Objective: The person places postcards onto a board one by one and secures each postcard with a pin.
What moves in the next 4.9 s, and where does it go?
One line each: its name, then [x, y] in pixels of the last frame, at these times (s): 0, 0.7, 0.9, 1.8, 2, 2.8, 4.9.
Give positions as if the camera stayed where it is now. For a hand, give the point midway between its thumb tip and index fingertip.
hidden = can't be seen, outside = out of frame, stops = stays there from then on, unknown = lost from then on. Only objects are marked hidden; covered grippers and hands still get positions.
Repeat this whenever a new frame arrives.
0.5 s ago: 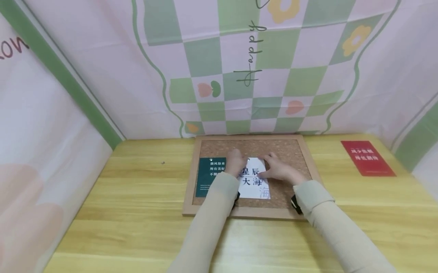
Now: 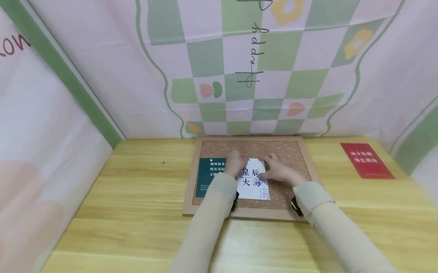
left hand: [257, 161] [243, 147] [232, 145] [207, 151] stops
right hand: [267, 167] [267, 167] [267, 167] [269, 167] [270, 164] [312, 140] [384, 170]

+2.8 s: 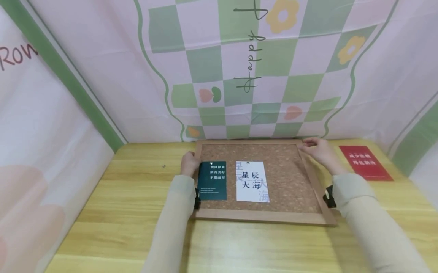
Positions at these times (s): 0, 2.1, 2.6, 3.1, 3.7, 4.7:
right hand: [310, 143] [382, 172] [380, 173] unknown

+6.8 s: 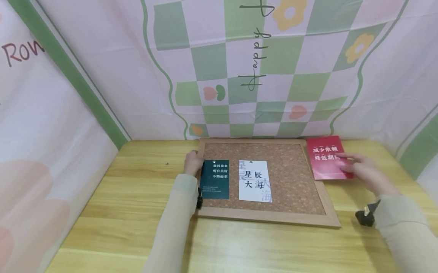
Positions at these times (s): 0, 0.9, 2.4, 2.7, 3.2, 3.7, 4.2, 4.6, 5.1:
red postcard: hidden [304, 167] [297, 179] stops

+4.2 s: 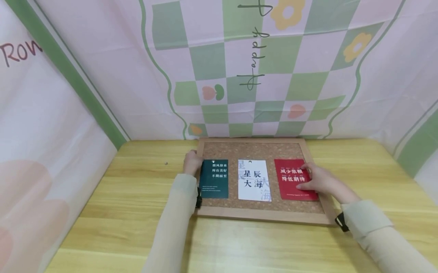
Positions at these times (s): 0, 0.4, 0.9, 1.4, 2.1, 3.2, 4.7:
left hand: [209, 154] [208, 154] [209, 154] [208, 154] [209, 154] [209, 154] [172, 158]

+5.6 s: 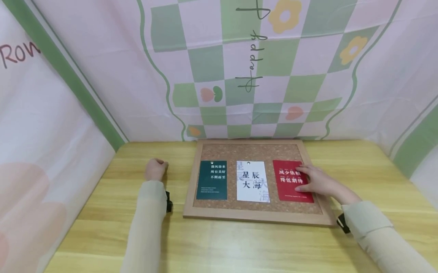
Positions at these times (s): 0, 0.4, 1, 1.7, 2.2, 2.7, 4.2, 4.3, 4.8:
small metal pin: [165, 164] [165, 164] [165, 164] [165, 164] [165, 163] [167, 162] [189, 151] [192, 151] [204, 148]
left hand: [174, 163] [175, 164] [175, 164] [174, 163] [174, 164] [174, 161] [199, 150] [201, 149] [213, 145]

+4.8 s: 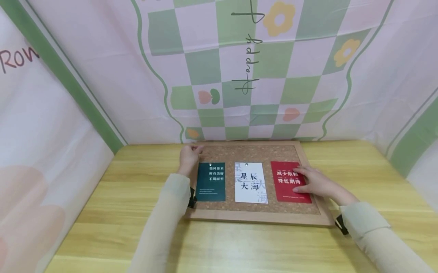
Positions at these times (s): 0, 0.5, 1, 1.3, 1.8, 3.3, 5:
small metal pin: [203, 150] [221, 149] [235, 149] [245, 150] [254, 155] [279, 162] [284, 163]
left hand: [211, 147] [231, 147] [244, 146] [254, 149] [263, 152] [289, 161] [294, 162]

